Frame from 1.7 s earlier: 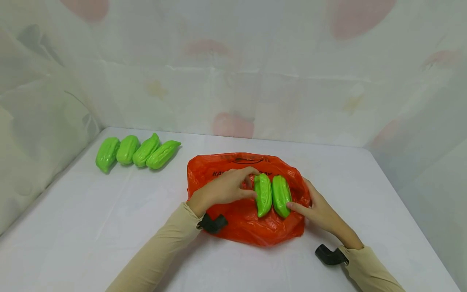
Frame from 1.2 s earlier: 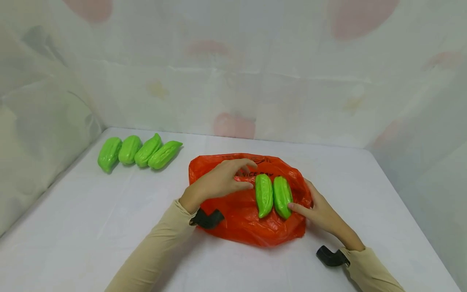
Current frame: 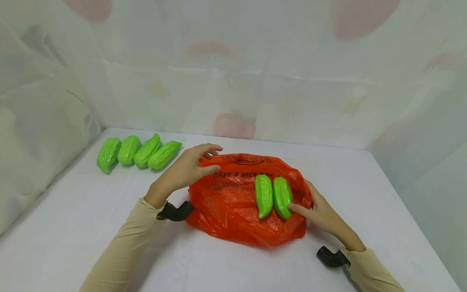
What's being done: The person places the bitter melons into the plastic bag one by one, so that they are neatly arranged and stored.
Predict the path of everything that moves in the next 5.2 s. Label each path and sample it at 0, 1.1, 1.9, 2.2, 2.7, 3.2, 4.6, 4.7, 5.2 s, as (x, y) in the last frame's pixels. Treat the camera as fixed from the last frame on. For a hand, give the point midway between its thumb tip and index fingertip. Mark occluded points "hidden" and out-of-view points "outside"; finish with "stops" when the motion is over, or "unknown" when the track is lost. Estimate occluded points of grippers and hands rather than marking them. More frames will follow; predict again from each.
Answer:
green bitter melon: (163, 156) (163, 156) (163, 156) (163, 156) (166, 154) (168, 155) (177, 159) (177, 157) (180, 152)
left hand: (216, 160) (192, 147) (173, 146) (167, 148) (166, 150) (164, 152) (173, 156) (172, 154) (175, 150)

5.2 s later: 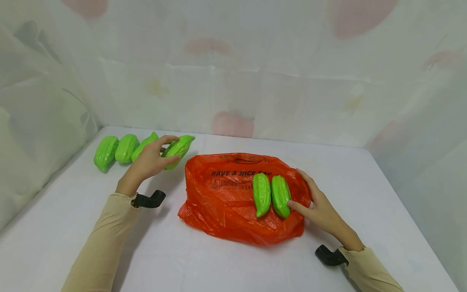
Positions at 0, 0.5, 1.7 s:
green bitter melon: (177, 152) (180, 149) (195, 147)
left hand: (173, 149) (175, 145) (191, 144)

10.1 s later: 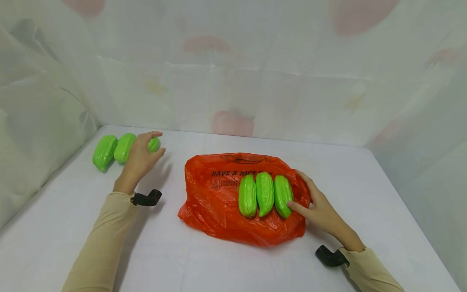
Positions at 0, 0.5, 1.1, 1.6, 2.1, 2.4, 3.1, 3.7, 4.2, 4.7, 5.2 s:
green bitter melon: (147, 148) (148, 148) (147, 148) (148, 148) (154, 149) (156, 150) (158, 152) (158, 148) (161, 144) (167, 141) (177, 140)
left hand: (156, 142) (148, 145) (144, 147) (143, 149) (142, 151) (145, 151) (151, 152) (153, 147) (155, 142) (162, 136) (172, 135)

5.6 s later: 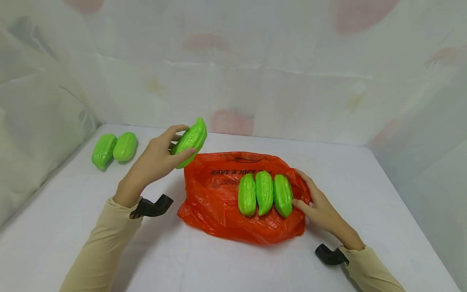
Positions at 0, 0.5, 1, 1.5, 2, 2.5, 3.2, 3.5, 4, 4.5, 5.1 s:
green bitter melon: (190, 144) (205, 152) (215, 160) (225, 170) (232, 175) (231, 178) (230, 183) (229, 186) (229, 190) stops
left hand: (186, 139) (202, 148) (212, 156) (222, 167) (228, 174) (227, 177) (225, 181) (225, 182) (224, 183) stops

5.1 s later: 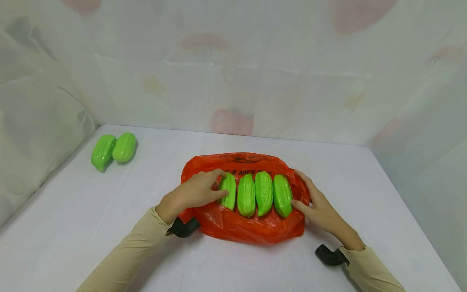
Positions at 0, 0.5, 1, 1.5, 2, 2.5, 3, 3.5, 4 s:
left hand: (222, 187) (224, 185) (221, 179) (213, 165) (191, 152) (177, 150) (161, 149) (148, 147) (130, 144)

